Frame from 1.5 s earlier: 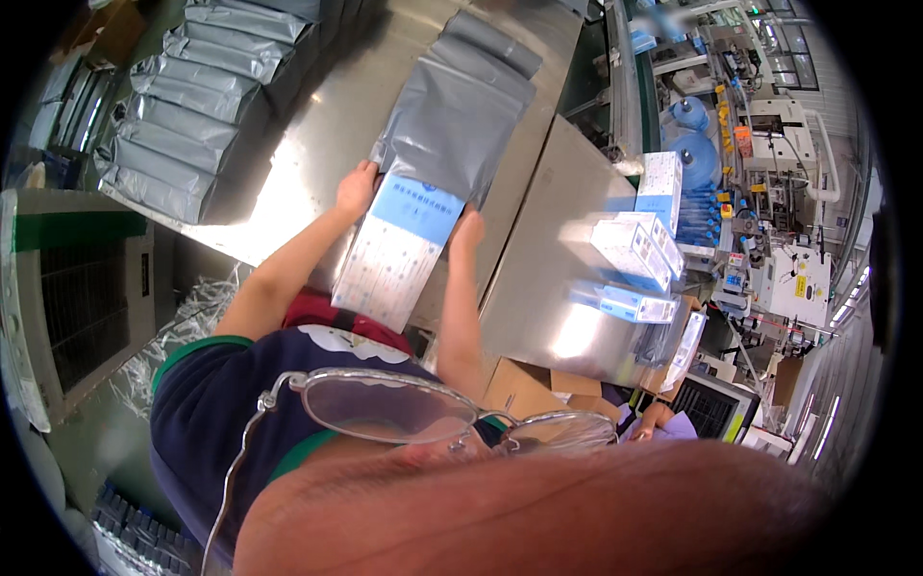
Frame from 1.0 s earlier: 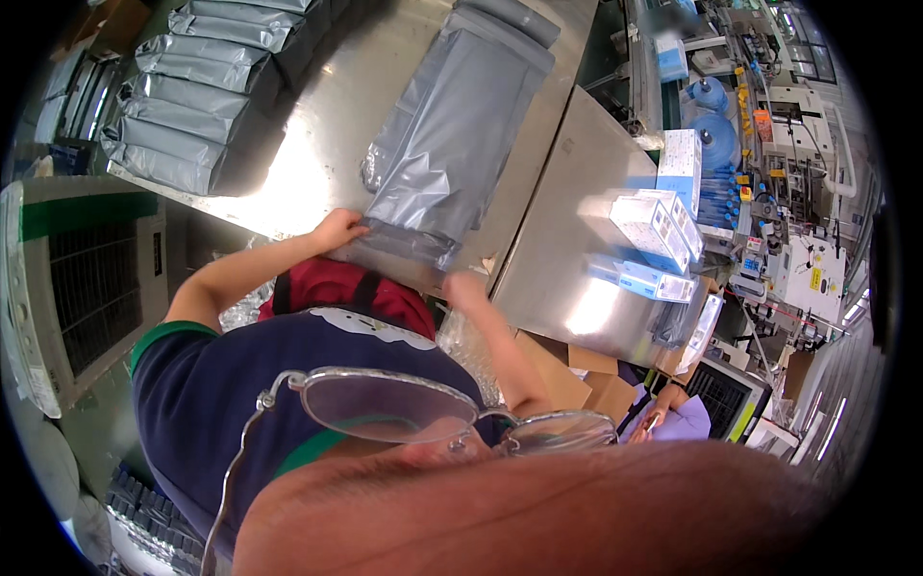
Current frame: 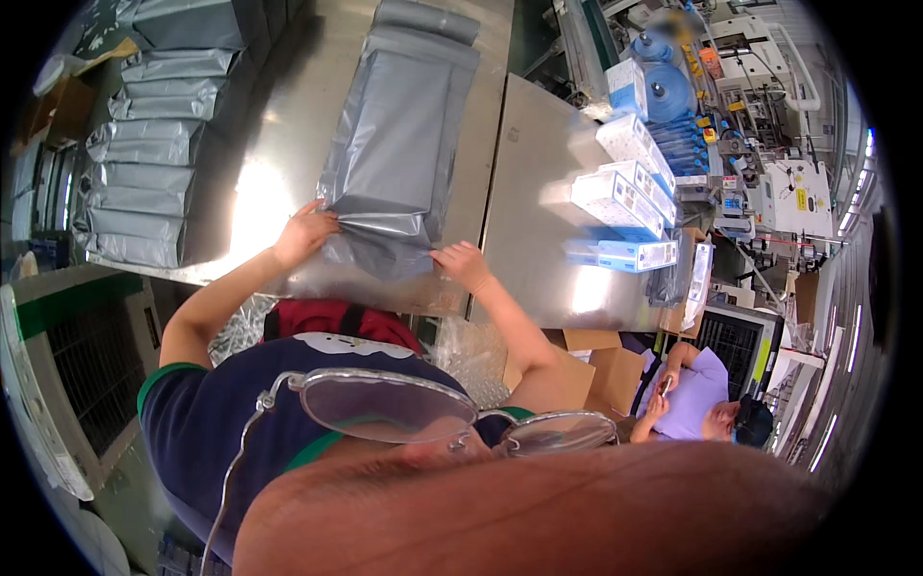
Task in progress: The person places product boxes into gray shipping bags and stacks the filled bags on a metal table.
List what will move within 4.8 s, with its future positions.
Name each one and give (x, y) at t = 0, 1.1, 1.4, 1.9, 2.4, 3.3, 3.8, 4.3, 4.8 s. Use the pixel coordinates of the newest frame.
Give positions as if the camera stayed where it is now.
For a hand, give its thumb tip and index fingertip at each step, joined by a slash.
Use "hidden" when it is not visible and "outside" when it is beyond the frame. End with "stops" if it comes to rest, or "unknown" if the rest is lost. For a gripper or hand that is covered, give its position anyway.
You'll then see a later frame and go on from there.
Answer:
gray shipping bag: (395, 158) (375, 139) (188, 22) (177, 20) stops
blue and white product box: (616, 206) (607, 198) (519, 178) (370, 216) (370, 229) hidden hidden hidden hidden
gray shipping bag: hidden hidden (395, 137) (384, 108) (409, 99) (398, 148) (396, 154) (396, 138) (393, 137)
left hand: (330, 231)/(335, 227) (330, 144)/(320, 102) (132, 57)/(159, 8) (344, 180)/(349, 169) (387, 144)/(384, 139) (328, 245)/(315, 248) (325, 260)/(329, 267) (316, 208)/(328, 206) (343, 150)/(340, 145)
right hand: (445, 258)/(438, 247) (594, 209)/(591, 177) (528, 224)/(527, 205) (433, 180)/(447, 155) (422, 146)/(438, 116) (412, 291)/(419, 291) (368, 266)/(373, 263) (440, 238)/(437, 227) (420, 202)/(422, 168)

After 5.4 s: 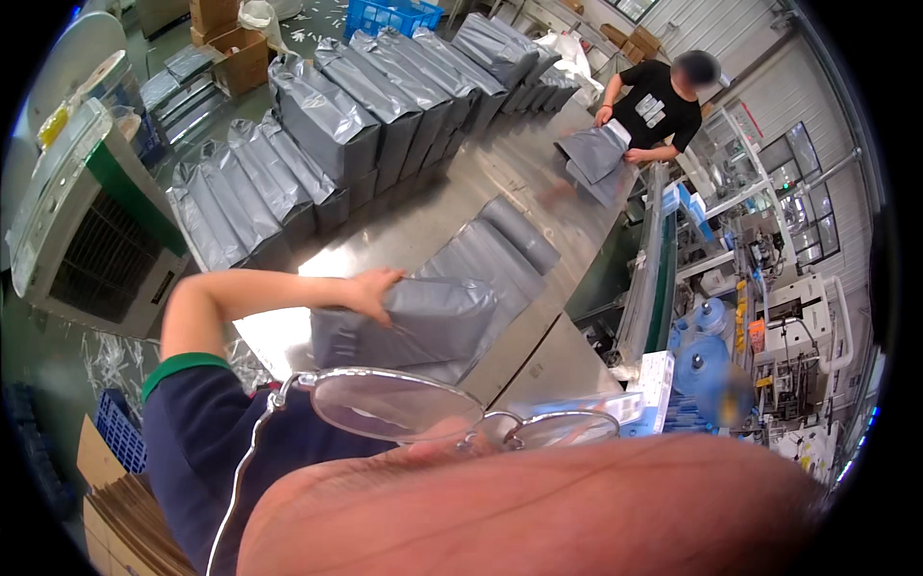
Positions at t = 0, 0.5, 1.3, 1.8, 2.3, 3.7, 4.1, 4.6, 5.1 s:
gray shipping bag: (408, 321) (296, 145) (290, 134) stops
blue and white product box: (572, 416) (538, 422) (370, 383) (368, 379) hidden hidden hidden hidden hidden
gray shipping bag: hidden (429, 325) (453, 302) (461, 303) (430, 335) (439, 316) (423, 330) (250, 175) (258, 158)
blue and white product box: hidden hidden hidden (597, 454) (597, 454) (597, 454) (584, 466) (554, 451) (430, 387)
gray shipping bag: hidden hidden hidden hidden hidden hidden hidden (437, 327) (434, 301)
left hand: (383, 323)/(402, 265) (272, 113)/(300, 94) (423, 322)/(422, 320) (386, 309)/(385, 307) (338, 365)/(333, 361) (382, 310)/(371, 315) (383, 312)/(386, 294) (204, 137)/(241, 114) (376, 326)/(386, 321)
right hand: (582, 400)/(606, 398) (545, 429)/(538, 393) (439, 363)/(461, 352) (441, 378)/(444, 376) (391, 445)/(395, 443) (437, 375)/(435, 379) (561, 451)/(579, 430) (560, 464)/(577, 436) (491, 398)/(509, 384)

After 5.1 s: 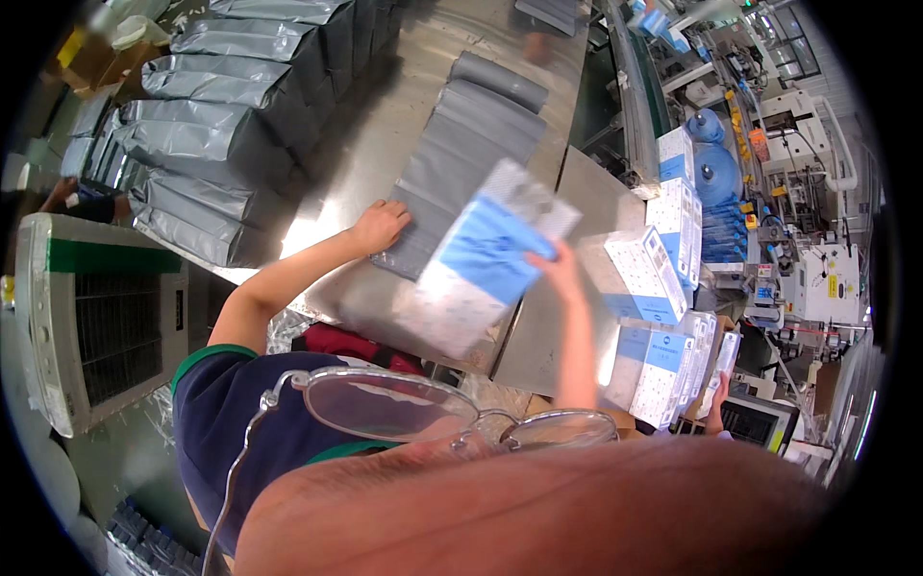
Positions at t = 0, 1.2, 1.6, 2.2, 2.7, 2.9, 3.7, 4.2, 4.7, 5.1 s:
blue and white product box: (483, 264) (394, 308) hidden hidden hidden hidden hidden hidden hidden hidden
gray shipping bag: (440, 180) (429, 237) (444, 208) (455, 204) (456, 186) (458, 181) (203, 178) (208, 91) stops
blue and white product box: (645, 276) (645, 276) (645, 276) (645, 276) (645, 276) (645, 276) (628, 275) (585, 243) (423, 279) (414, 275)
gray shipping bag: hidden hidden hidden hidden hidden hidden (454, 194) (454, 194) (454, 169) (476, 157)
left hand: (396, 226)/(405, 216) (359, 286)/(357, 283) (364, 281)/(355, 286) (351, 282)/(361, 273) (387, 205)/(380, 221) (401, 196)/(391, 194) (116, 174)/(150, 121) (345, 200)/(353, 184) (410, 201)/(416, 196) (459, 186)/(448, 183)
right hand: (536, 255)/(547, 236) (442, 316)/(444, 313) (434, 354)/(444, 348) (460, 387)/(458, 376) (490, 260)/(486, 262) (475, 244)/(481, 243) (627, 288)/(650, 249) (606, 284)/(629, 256) (477, 284)/(484, 262) (472, 196)/(490, 179)

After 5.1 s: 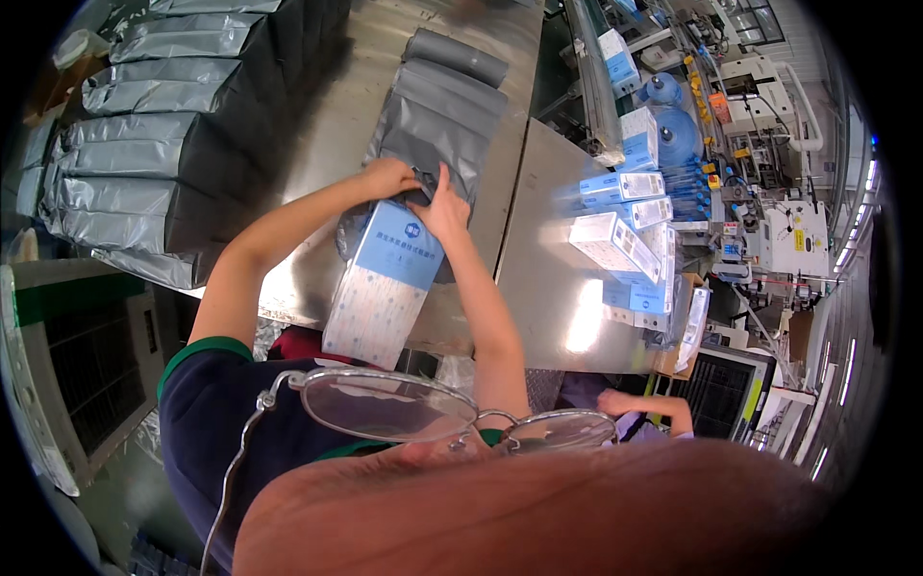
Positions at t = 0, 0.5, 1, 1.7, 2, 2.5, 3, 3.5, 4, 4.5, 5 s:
gray shipping bag: (425, 156) (424, 162) (407, 204) (406, 209) (408, 199) (427, 168) (299, 277) (89, 304) (116, 249) (115, 264) (115, 264)
blue and white product box: hidden hidden hidden hidden (593, 281) (593, 281) (593, 281) (593, 281) (593, 281) (606, 273) (447, 241)
gray shipping bag: hidden hidden hidden hidden hidden hidden (411, 172) (411, 172) (411, 172) (411, 172) (395, 157)
left hand: (413, 189)/(401, 187) (355, 230)/(351, 226) (336, 285)/(326, 285) (311, 303)/(321, 294) (330, 272)/(346, 267) (373, 191)/(366, 179) (231, 320)/(238, 232) (97, 270)/(97, 258) (151, 269)/(153, 261) (206, 323)/(207, 315) (363, 212)/(365, 201)
right hand: (427, 198)/(443, 177) (440, 247)/(441, 245) (425, 334)/(431, 332) (443, 384)/(437, 372) (439, 301)/(430, 289) (444, 236)/(450, 217) (411, 257)/(406, 204) (205, 284)/(210, 224) (283, 255)/(289, 199) (590, 287)/(619, 250) (465, 296)/(461, 289)

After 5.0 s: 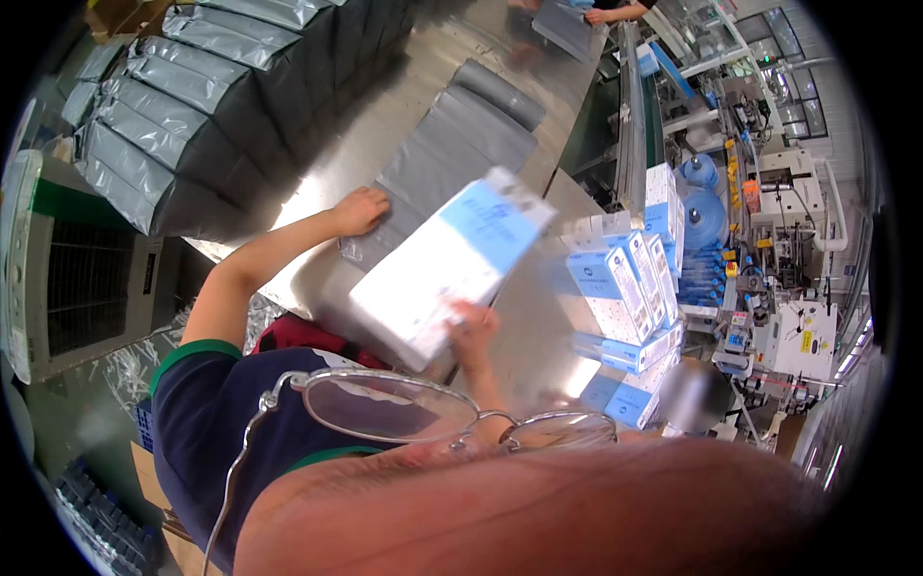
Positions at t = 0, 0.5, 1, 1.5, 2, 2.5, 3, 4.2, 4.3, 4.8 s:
blue and white product box: (451, 266) (374, 291) (386, 288) (371, 315) hidden hidden hidden hidden hidden hidden
gray shipping bag: (425, 173) (453, 177) (462, 183) (419, 238) (425, 221) (428, 223) (436, 203) (537, 27) outside outside
left hand: (384, 219)/(389, 209) (420, 203)/(419, 199) (395, 206)/(394, 203) (338, 277)/(337, 276) (333, 295)/(323, 298) (316, 294)/(325, 290) (356, 228)/(351, 238) (530, 6)/outside outside outside
right hand: (454, 325)/(451, 317) (438, 238)/(448, 230) (466, 256)/(476, 252) (413, 319)/(415, 315) (378, 342)/(387, 337) (413, 393)/(414, 389) (455, 304)/(453, 304) (520, 157)/(565, 133) (553, 199)/(600, 173) (587, 323)/(626, 298)

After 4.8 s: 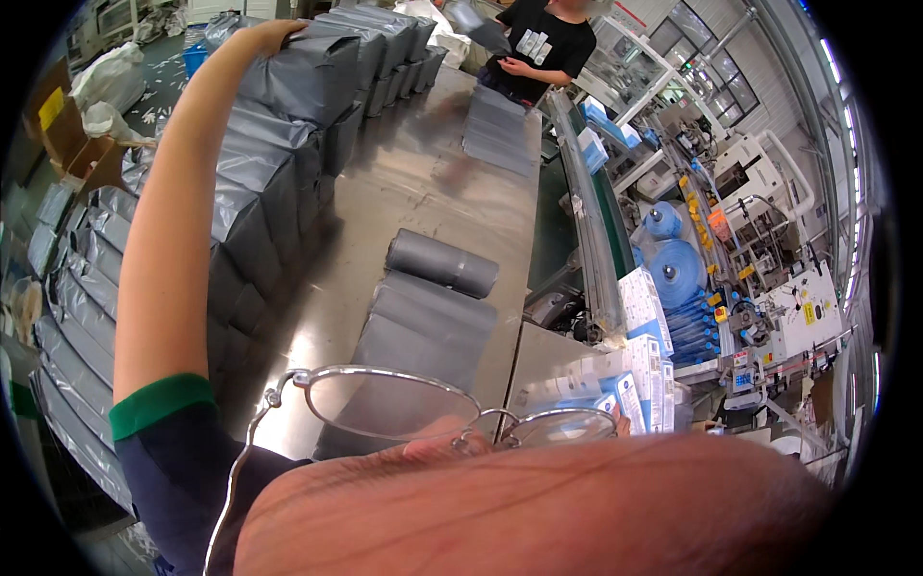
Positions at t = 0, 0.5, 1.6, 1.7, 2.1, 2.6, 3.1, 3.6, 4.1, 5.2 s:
gray shipping bag: (303, 75) hidden hidden hidden hidden hidden hidden hidden hidden (290, 59)
blue and white product box: (613, 406) (575, 428) (379, 487) (379, 487) (380, 487) (379, 487) hidden hidden hidden hidden
gray shipping bag: (404, 367) (404, 367) (419, 356) (422, 357) (437, 376) (418, 397) (408, 437) (411, 431) (421, 411) (408, 401)
left hand: (266, 52)/(311, 21) (309, 83)/(308, 72) (402, 405)/(396, 399) (403, 408)/(395, 404) (373, 425)/(369, 416) (342, 463)/(339, 458) (336, 500)/(330, 506) (319, 495)/(339, 489) (349, 425)/(346, 438) (408, 413)/(391, 368)
right hand: (589, 443)/(622, 406) (584, 431)/(633, 393) (422, 420)/(441, 406) (431, 412)/(448, 398) (451, 444)/(483, 432) (423, 490)/(422, 480) (378, 530)/(385, 522) (451, 566)/(448, 549) (450, 463)/(449, 474) (594, 400)/(628, 376)

